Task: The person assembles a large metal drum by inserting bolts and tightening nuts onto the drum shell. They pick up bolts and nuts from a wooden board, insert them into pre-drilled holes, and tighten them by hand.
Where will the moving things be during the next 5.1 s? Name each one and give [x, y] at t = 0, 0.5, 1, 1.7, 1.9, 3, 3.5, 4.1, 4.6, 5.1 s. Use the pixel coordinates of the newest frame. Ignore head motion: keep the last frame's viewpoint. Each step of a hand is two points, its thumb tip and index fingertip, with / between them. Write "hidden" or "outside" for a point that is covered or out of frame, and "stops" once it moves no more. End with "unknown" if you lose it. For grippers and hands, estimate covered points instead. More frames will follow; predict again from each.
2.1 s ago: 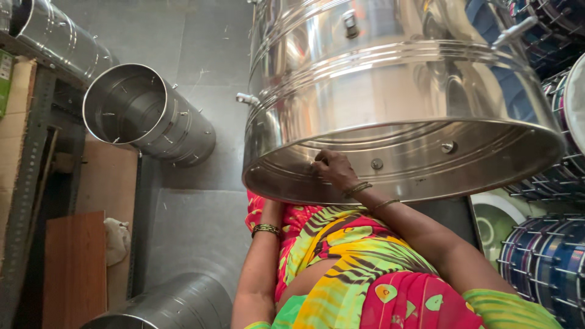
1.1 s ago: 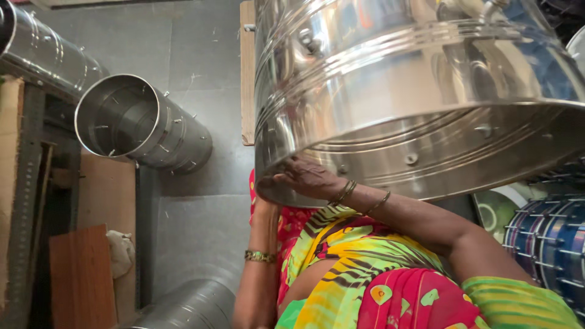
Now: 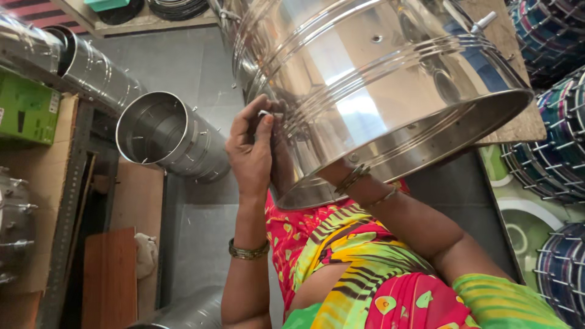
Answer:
large shiny steel drum shell: [370, 82] [375, 70] [377, 68] [386, 62] stops
small chrome drum lug: [270, 114] [294, 102] [296, 106] [312, 100] [313, 97] [332, 87] [332, 92] stops
left hand: [269, 116]/[263, 97] [296, 107]/[289, 92] [299, 106]/[296, 99] [314, 101]/[310, 94] [316, 97]/[314, 89] [336, 88]/[332, 81] [335, 90]/[331, 83] stops
right hand: [298, 112]/[277, 106] [326, 97]/[300, 93] [339, 104]/[318, 101] [352, 110]/[335, 108] [354, 108]/[338, 106] [368, 111]/[353, 111] [365, 113]/[352, 113] [364, 115]/[350, 117] stops

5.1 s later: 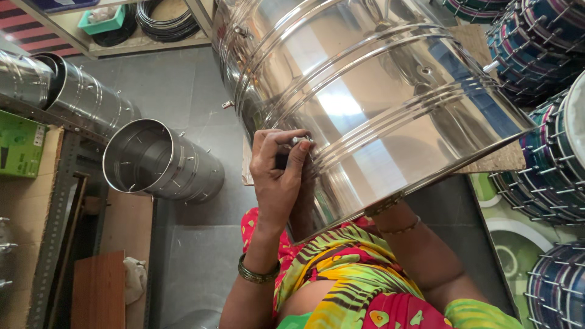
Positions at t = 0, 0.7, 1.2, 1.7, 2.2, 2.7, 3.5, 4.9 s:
large shiny steel drum shell: [362, 104] [362, 102] [363, 102] [364, 107] [334, 104] [288, 106] [316, 113] [332, 109]
small chrome drum lug: [302, 141] [300, 141] [301, 141] [301, 146] [263, 165] [207, 194] [227, 195] [253, 179]
left hand: [306, 142]/[302, 134] [305, 142]/[300, 135] [306, 144]/[301, 136] [303, 146]/[299, 138] [264, 163]/[264, 162] [204, 179]/[205, 180] [225, 194]/[224, 195] [255, 178]/[252, 174]
right hand: [348, 148]/[337, 150] [348, 148]/[337, 151] [346, 149]/[336, 153] [336, 161]/[328, 165] [420, 196]/[411, 199] [473, 141]/[470, 146] [459, 114]/[464, 117] [442, 185]/[439, 180]

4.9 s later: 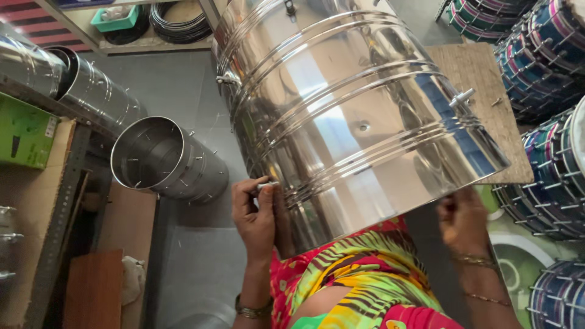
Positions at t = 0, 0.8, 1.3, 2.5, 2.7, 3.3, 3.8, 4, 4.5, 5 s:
small chrome drum lug: [267, 186] [287, 181] [289, 185] [290, 183] [286, 184] [285, 182] [281, 182] [278, 183] [281, 182] [282, 180]
left hand: [269, 185]/[266, 181] [283, 189]/[275, 183] [282, 194]/[276, 189] [283, 197]/[278, 192] [281, 196]/[275, 191] [279, 193]/[274, 189] [276, 192]/[272, 188] [273, 192]/[269, 189] [275, 193]/[271, 189] [277, 192]/[268, 183]
right hand: [449, 198]/[447, 193] [330, 214]/[327, 196] [328, 213]/[324, 196] [327, 210]/[323, 192] [326, 209]/[323, 192] [328, 208]/[325, 191] [331, 201]/[328, 184] stops

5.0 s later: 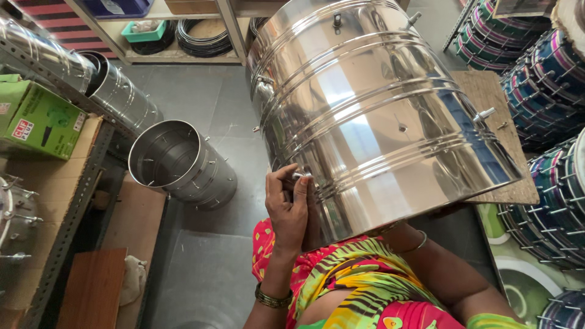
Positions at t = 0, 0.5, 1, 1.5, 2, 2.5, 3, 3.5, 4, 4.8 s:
large shiny steel drum shell: [375, 119] [375, 115] [384, 107] [388, 104] stops
small chrome drum lug: [301, 175] [363, 89] stops
left hand: [306, 178]/[297, 169] [316, 229]/[299, 219] [328, 189]/[331, 171] [354, 137]/[343, 120] [355, 129]/[347, 117] [354, 130]/[347, 118] [358, 130]/[351, 122] [354, 129]/[348, 120] [354, 129]/[347, 120] [356, 133]/[348, 120]
right hand: [344, 195]/[342, 181] [344, 175]/[342, 161] [360, 140]/[360, 126] [382, 118]/[384, 104] [386, 114]/[387, 100] [390, 135]/[388, 122] [379, 152]/[374, 149] [380, 146]/[383, 127] [370, 121]/[370, 106] [370, 116]/[369, 102]

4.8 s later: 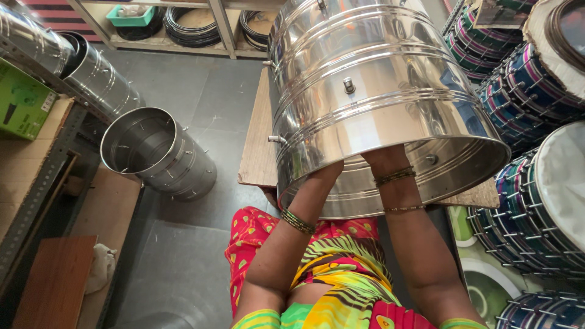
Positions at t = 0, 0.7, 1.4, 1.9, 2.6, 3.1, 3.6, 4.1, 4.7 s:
small chrome drum lug: [349, 86] [349, 86] [352, 86] [357, 88] [359, 91] stops
left hand: [342, 130]/[334, 116] [367, 167]/[366, 157] [362, 80]/[359, 73] [367, 85]/[360, 79] stops
right hand: [354, 113]/[355, 99] [354, 113]/[357, 96] [368, 108]/[357, 96] [384, 106]/[364, 97] [385, 111]/[370, 103] [381, 111]/[362, 98] [365, 103]/[346, 96] [373, 111]/[358, 101] [376, 113]/[362, 107]

